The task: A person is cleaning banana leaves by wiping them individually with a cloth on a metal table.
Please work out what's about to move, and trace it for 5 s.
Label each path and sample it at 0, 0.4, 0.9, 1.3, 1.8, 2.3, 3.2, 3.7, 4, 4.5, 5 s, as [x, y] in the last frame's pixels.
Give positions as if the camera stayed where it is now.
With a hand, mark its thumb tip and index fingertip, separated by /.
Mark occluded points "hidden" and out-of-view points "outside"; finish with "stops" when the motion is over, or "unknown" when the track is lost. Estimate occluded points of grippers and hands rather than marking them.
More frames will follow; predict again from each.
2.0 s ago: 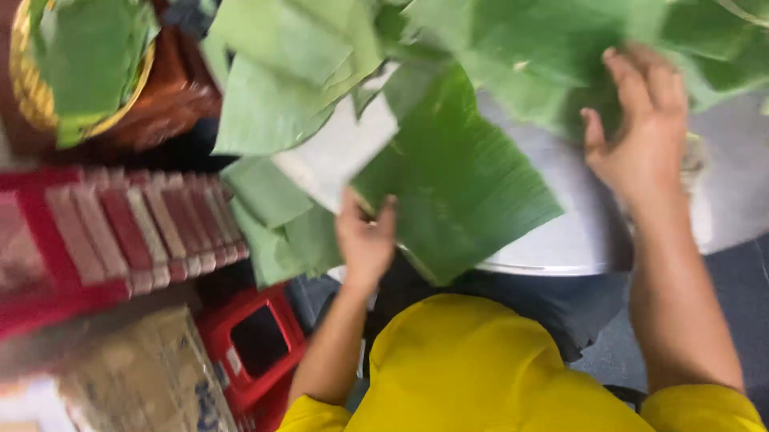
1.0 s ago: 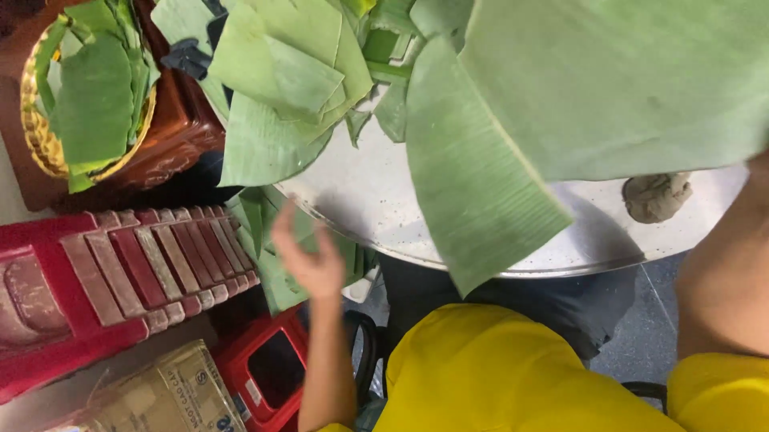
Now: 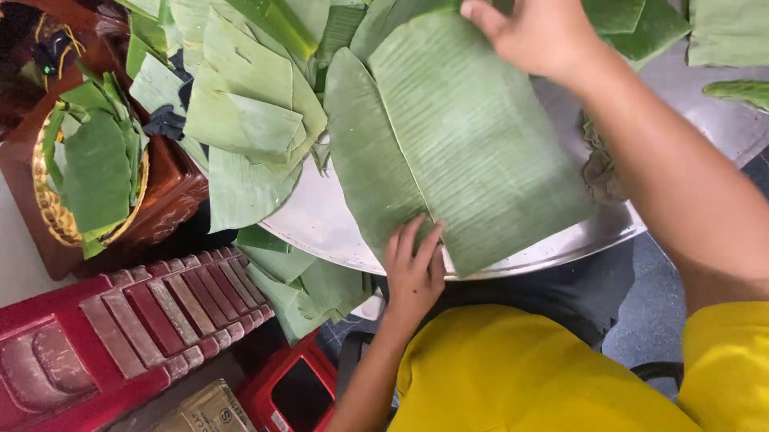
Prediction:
grey cloth with yellow-green trim: [600, 162] [608, 131] [587, 145] [499, 201] [547, 202] [525, 202] [526, 173] [606, 92] [507, 117] [502, 143] [436, 140]
large rectangular banana leaf: [475, 142] [503, 141] [501, 144] [517, 130] [527, 125] [530, 130] [524, 154] [535, 154] [534, 150] [533, 187] [538, 187]
left hand: [434, 249]/[441, 227] [480, 270]/[480, 260] [488, 272]/[491, 268] [500, 267]/[504, 263] [507, 253]/[503, 251] [523, 284]/[512, 270] [514, 268]/[506, 249] [498, 244]/[493, 235] [498, 242]/[492, 233] [486, 230]/[478, 212] [486, 233]/[482, 213]

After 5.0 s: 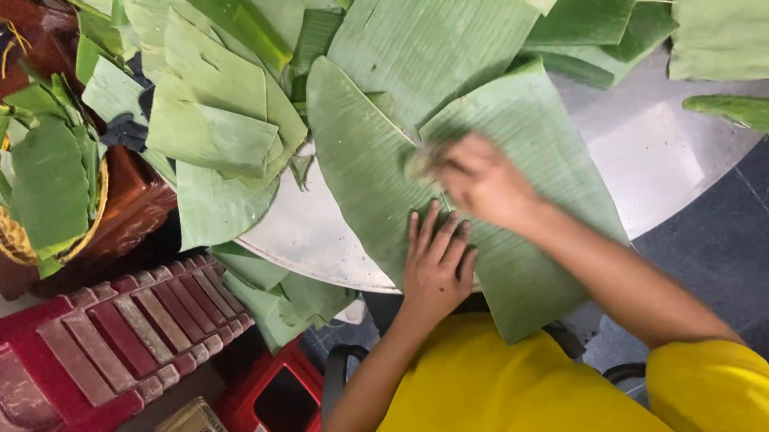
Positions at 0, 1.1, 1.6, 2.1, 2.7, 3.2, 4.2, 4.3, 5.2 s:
grey cloth with yellow-green trim: [425, 162] [663, 74] [431, 270] [420, 238] [480, 132] [452, 68] [586, 96] stops
large rectangular banana leaf: [526, 202] [476, 179] [439, 161] [441, 163] [436, 166] [425, 162] [448, 154] [455, 152] [460, 180]
left hand: [476, 249]/[470, 228] [339, 161]/[320, 146] [428, 252]/[422, 210] [427, 243]/[412, 216] [421, 242]/[418, 227] [413, 233]/[416, 229] [432, 234]/[432, 212] [435, 233]/[433, 210] [431, 205]/[427, 193]
right hand: [460, 159]/[459, 175] [660, 90]/[674, 68] [462, 272]/[463, 275] [444, 246]/[446, 247] [492, 151]/[487, 156] [455, 93]/[452, 89] [551, 195]/[568, 155] [502, 275]/[501, 223] [562, 130]/[560, 135]

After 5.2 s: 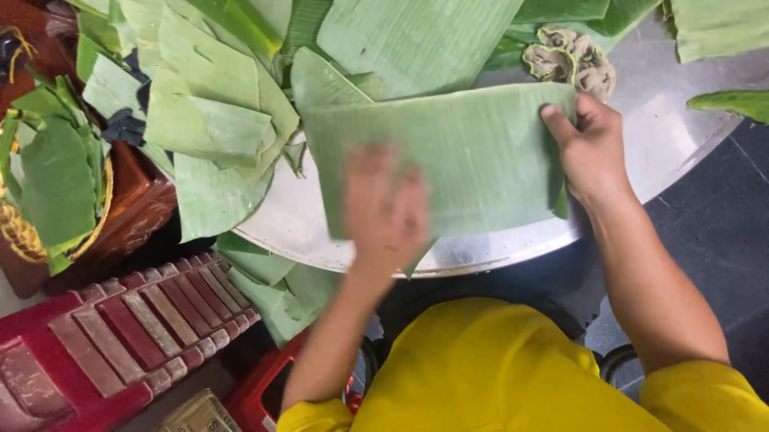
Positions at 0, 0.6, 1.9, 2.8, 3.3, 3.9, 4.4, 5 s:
large rectangular banana leaf: [445, 162] [412, 170] [409, 169] [413, 167] [424, 176] [196, 319] [302, 283] [302, 283]
tapered banana leaf piece: [322, 86] [322, 86] [322, 86] [322, 86] [322, 86] [322, 86] [322, 86] [372, 170]
left hand: [414, 186]/[410, 174] [485, 218]/[461, 204] [481, 216]/[481, 179] [487, 217]/[472, 174] [444, 211]/[401, 171] [167, 359]/[173, 354] [215, 300]/[179, 306] [418, 256]/[422, 227]
right hand: [546, 111]/[544, 115] [502, 222]/[511, 174] [497, 188]/[481, 162] [501, 197]/[514, 133] [556, 235]/[545, 229] [522, 184]/[514, 164] [475, 182]/[471, 181] [556, 148]/[553, 118]

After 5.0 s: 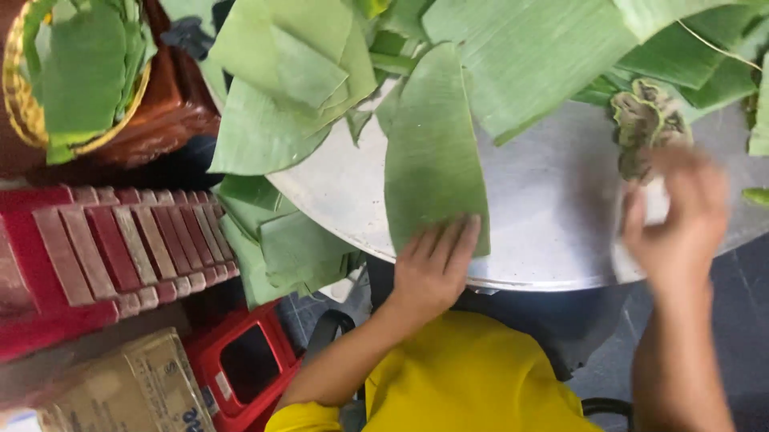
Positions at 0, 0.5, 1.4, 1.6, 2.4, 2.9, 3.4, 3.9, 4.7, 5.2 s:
grey cloth with yellow-green trim: [649, 124] [712, 125] [440, 165] [468, 154] [527, 234] [487, 210] [404, 198] [444, 160] [429, 220] [598, 224]
tapered banana leaf piece: [435, 156] [513, 195] [509, 195] [512, 202] [501, 202] [507, 201] [514, 193] [511, 197] [513, 200] [506, 200]
left hand: [463, 251]/[478, 224] [421, 262]/[435, 239] [428, 264]/[435, 253] [430, 261]/[436, 254] [431, 261]/[441, 252] [427, 262]/[439, 252] [422, 256]/[431, 248] [424, 260]/[431, 247] [409, 258]/[418, 254] [410, 255]/[424, 252]
right hand: [629, 189]/[636, 160] [694, 140]/[704, 108] [431, 189]/[441, 189] [432, 182]/[440, 183] [522, 259]/[524, 267] [487, 228]/[492, 228] [402, 212]/[408, 211] [452, 183]/[441, 176] [439, 236]/[432, 232] [592, 246]/[583, 249]

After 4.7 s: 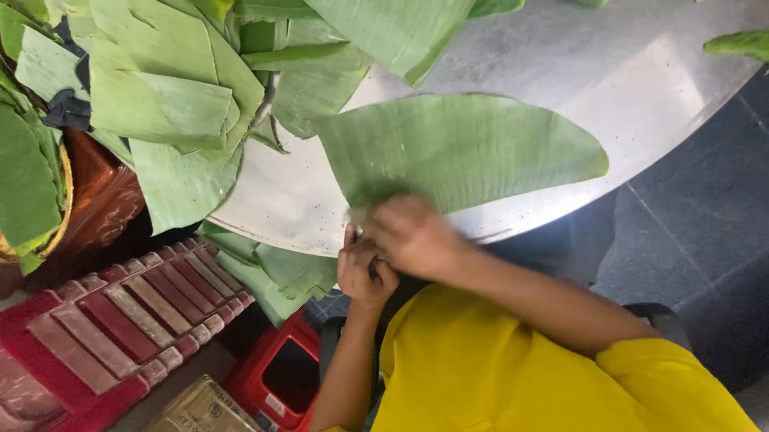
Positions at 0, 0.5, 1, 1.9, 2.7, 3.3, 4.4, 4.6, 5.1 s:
grey cloth with yellow-green trim: [375, 206] [536, 151] [328, 131] [642, 77] [305, 171] [285, 150] [396, 112] stops
tapered banana leaf piece: [457, 150] [442, 157] [448, 155] [388, 138] [370, 137] [396, 189] [216, 289] [241, 294] [276, 268]
square banana leaf piece: [396, 29] [396, 29] [396, 29] [396, 29] [396, 29] [396, 29] [396, 29] [356, 10] [327, 114]
left hand: [371, 251]/[379, 244] [369, 250]/[381, 241] [393, 240]/[386, 230] [404, 223]/[375, 210] [404, 237]/[402, 233] [385, 239]/[385, 229] [193, 328]/[192, 317] [222, 342]/[216, 340] [246, 281]/[218, 287]
right hand: [390, 220]/[383, 218] [554, 169]/[546, 175] [391, 92]/[374, 89] [654, 70]/[653, 60] [366, 165]/[372, 165] [372, 149]/[374, 156] [534, 47]/[528, 6] [468, 51]/[437, 19] [358, 205]/[339, 180]

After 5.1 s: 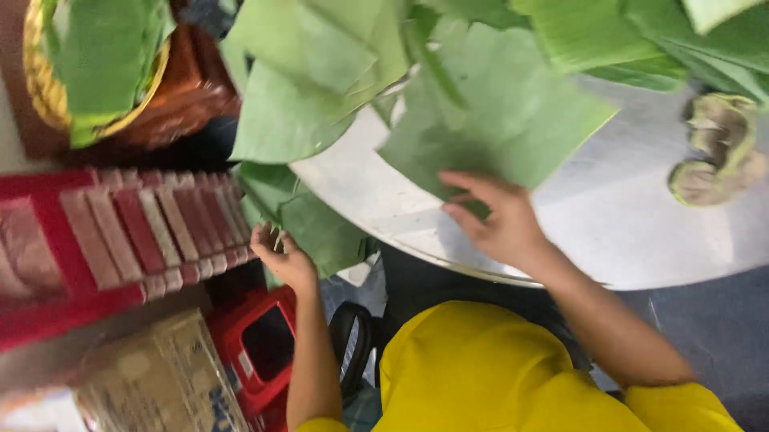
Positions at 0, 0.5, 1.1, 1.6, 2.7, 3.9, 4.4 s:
grey cloth with yellow-green trim: [717, 149] [768, 125] outside [510, 98] [494, 208] hidden hidden
square banana leaf piece: [499, 114] [486, 125] [552, 181] [537, 193] [549, 175] [518, 207] hidden
left hand: [286, 234]/[260, 229] [506, 215]/[515, 186] [474, 255]/[484, 245] [466, 246]/[475, 239] [464, 248]/[471, 242] [490, 278]/[488, 274] unknown
right hand: [453, 204]/[450, 176] [718, 160]/[741, 125] [728, 156]/[738, 151] [504, 139]/[506, 144] [492, 221]/[495, 230] unknown

